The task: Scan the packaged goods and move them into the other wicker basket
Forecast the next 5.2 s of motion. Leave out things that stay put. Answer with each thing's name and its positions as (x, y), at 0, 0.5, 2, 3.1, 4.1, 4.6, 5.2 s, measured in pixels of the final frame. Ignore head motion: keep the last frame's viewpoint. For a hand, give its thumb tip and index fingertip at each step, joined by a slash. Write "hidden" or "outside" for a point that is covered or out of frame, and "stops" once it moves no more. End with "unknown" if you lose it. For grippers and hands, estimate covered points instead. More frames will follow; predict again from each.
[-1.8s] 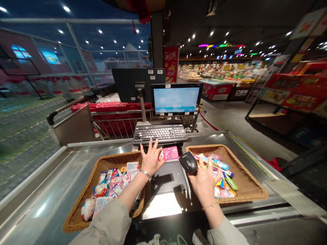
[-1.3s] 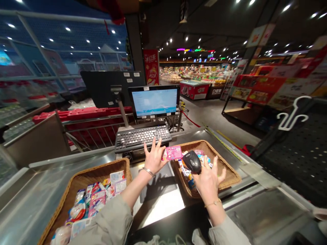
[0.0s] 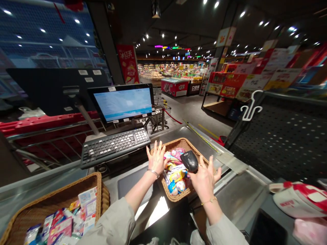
black handheld barcode scanner: (190, 161) (154, 165) (120, 188) (122, 185) (125, 185) (123, 185) (118, 185)
small white and orange box: (88, 197) (88, 197) (88, 197) (88, 197) (88, 197) (87, 206) (80, 195)
right hand: (191, 168)/(194, 162) (156, 172)/(159, 165) (125, 193)/(126, 188) (127, 190)/(128, 185) (130, 189)/(131, 184) (129, 190)/(129, 185) (124, 189)/(123, 182)

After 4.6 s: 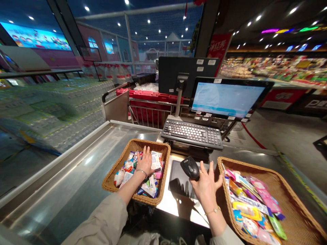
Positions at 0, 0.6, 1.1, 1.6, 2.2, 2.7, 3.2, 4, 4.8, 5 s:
black handheld barcode scanner: (190, 168) (189, 165) (187, 164) (187, 165) (191, 166) (205, 170) (229, 181) (273, 205) (305, 225) (282, 208)
small white and orange box: (156, 160) (158, 151) (169, 153) (172, 154) (175, 154) (186, 154) (204, 158) (231, 171) (257, 189) (257, 189)
left hand: (155, 170)/(152, 154) (158, 159)/(153, 144) (167, 162)/(165, 145) (169, 161)/(169, 145) (172, 162)/(172, 145) (183, 163)/(183, 145) (200, 168)/(202, 147) (230, 180)/(236, 160) (253, 185)/(257, 165) (242, 178)/(244, 157)
right hand: (195, 175)/(194, 172) (194, 172)/(193, 166) (193, 173)/(192, 167) (194, 175)/(193, 169) (198, 176)/(197, 170) (212, 182)/(212, 170) (233, 191)/(238, 184) (280, 223)/(289, 213) (311, 244)/(322, 237) (289, 226)/(298, 216)

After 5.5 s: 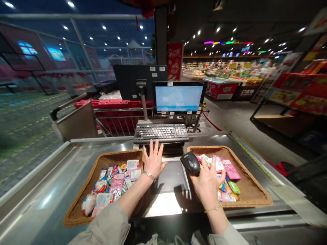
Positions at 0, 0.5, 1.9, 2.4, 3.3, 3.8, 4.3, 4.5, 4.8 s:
black handheld barcode scanner: (190, 163) (171, 163) (167, 166) (166, 166) (159, 168) (157, 167) (156, 168) (156, 168) (159, 168)
slim white candy bar with blue end: hidden hidden hidden (133, 186) (131, 163) (142, 158) (145, 157) (145, 157) (148, 155)
right hand: (195, 170)/(196, 164) (175, 170)/(176, 164) (171, 173)/(171, 168) (169, 173)/(171, 168) (164, 173)/(164, 168) (163, 173)/(162, 168) (163, 174)/(162, 170) (163, 174)/(162, 171) (166, 175)/(164, 170)

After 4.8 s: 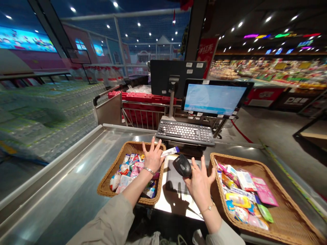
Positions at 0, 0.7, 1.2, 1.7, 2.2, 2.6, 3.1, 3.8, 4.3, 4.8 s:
black handheld barcode scanner: (182, 166) (200, 170) (219, 177) (247, 187) (276, 202) (272, 200) (234, 177) (195, 165) (182, 163) (181, 165)
slim white candy bar with blue end: (170, 151) (186, 151) (203, 155) (219, 161) (235, 173) (232, 172) stops
left hand: (165, 156)/(163, 156) (180, 155)/(178, 154) (197, 157)/(196, 155) (215, 158)/(214, 157) (231, 165)/(239, 166) (229, 166)/(239, 160) (202, 158)/(207, 149) (162, 155)/(165, 147) (146, 160)/(148, 152) (138, 164)/(140, 155)
right hand: (189, 175)/(188, 169) (207, 181)/(209, 167) (225, 188)/(228, 176) (255, 202)/(261, 190) (284, 219)/(293, 208) (280, 215)/(287, 205) (240, 189)/(245, 179) (200, 174)/(201, 165) (187, 171)/(188, 164) (185, 171)/(186, 164)

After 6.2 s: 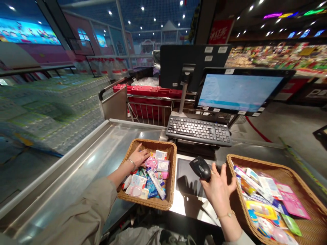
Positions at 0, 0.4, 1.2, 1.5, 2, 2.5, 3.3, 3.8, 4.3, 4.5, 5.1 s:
black handheld barcode scanner: (200, 169) (200, 169) (205, 170) (206, 171) (207, 172) (208, 173) (222, 179) (248, 191) (272, 200) (288, 206) (323, 225)
flat pink snack packet: (151, 163) (157, 158) (175, 154) (181, 155) (185, 155) (187, 156) (199, 156) (219, 161) (234, 163) (243, 166) (272, 174)
left hand: (149, 163)/(151, 156) (154, 161)/(156, 150) (172, 159)/(173, 146) (178, 160)/(179, 147) (182, 161)/(183, 148) (184, 161)/(185, 148) (196, 162)/(199, 148) (216, 167)/(223, 153) (231, 168)/(241, 155) (241, 170)/(252, 158) (261, 173)/(284, 168)
right hand: (205, 177)/(206, 171) (206, 177)/(206, 171) (212, 180)/(211, 172) (214, 182)/(212, 172) (215, 183)/(213, 175) (216, 185)/(214, 178) (231, 193)/(234, 176) (259, 206)/(264, 190) (285, 219)/(292, 203) (301, 226)/(308, 212) outside

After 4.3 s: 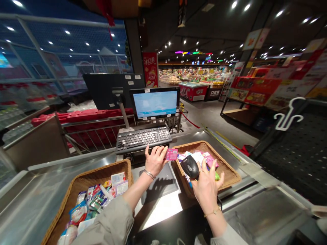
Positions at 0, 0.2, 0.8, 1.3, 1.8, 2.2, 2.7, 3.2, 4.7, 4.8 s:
black handheld barcode scanner: (190, 167) (198, 166) (213, 167) (203, 165) (176, 166) (161, 169) (155, 173) (155, 175) (152, 175) (152, 175)
flat pink snack packet: (172, 154) (178, 154) (193, 150) (202, 160) stops
long white candy stick pack: (118, 217) (118, 217) (118, 217) (118, 217) (118, 217) (118, 217) (118, 217) (118, 217) (104, 179) (104, 174)
left hand: (168, 159)/(168, 147) (174, 157)/(175, 146) (185, 153)/(192, 144) (182, 156)/(181, 143) (155, 166)/(152, 151) (132, 177)/(128, 163) (108, 192)/(109, 178) (108, 215)/(113, 197) (97, 181)/(99, 176) (98, 178)/(99, 173)
right hand: (196, 175)/(198, 163) (204, 175)/(205, 164) (218, 177)/(220, 165) (209, 174)/(210, 163) (182, 171)/(181, 161) (168, 175)/(166, 164) (161, 178)/(160, 168) (160, 180)/(159, 170) (158, 179)/(157, 169) (158, 179)/(156, 169)

